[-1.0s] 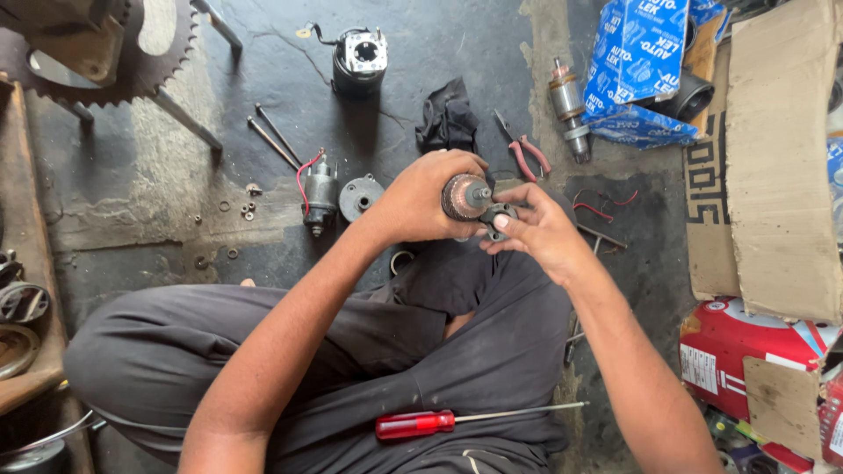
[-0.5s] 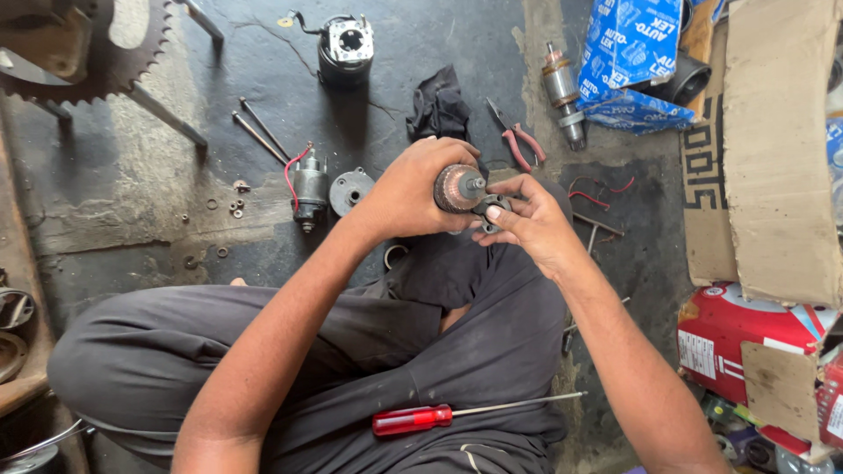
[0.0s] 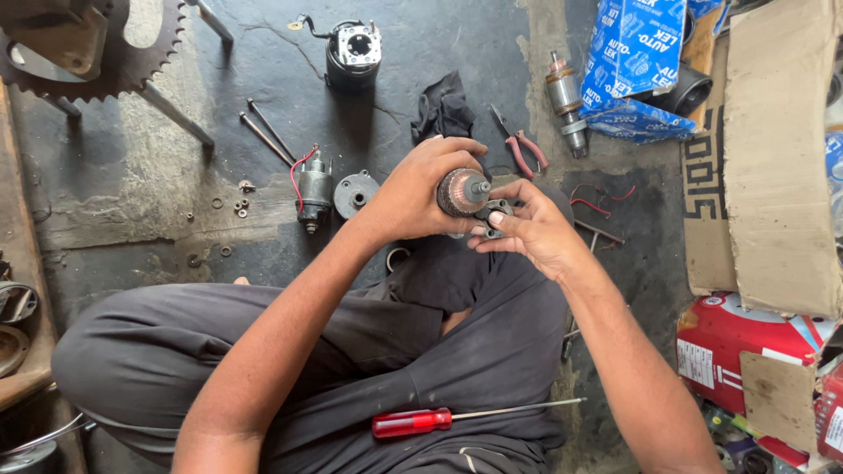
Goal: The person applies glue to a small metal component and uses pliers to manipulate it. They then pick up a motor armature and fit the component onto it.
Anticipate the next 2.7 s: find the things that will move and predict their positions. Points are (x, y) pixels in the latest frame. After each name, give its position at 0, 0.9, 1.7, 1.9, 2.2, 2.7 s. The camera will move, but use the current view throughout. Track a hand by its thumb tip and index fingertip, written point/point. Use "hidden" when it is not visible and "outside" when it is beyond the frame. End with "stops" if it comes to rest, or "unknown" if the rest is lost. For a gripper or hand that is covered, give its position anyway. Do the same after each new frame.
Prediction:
left hand: (478, 231)/(481, 175) (487, 231)/(486, 175) (488, 233)/(486, 175) (492, 232)/(488, 175) (489, 234)/(484, 175) (476, 241)/(479, 157)

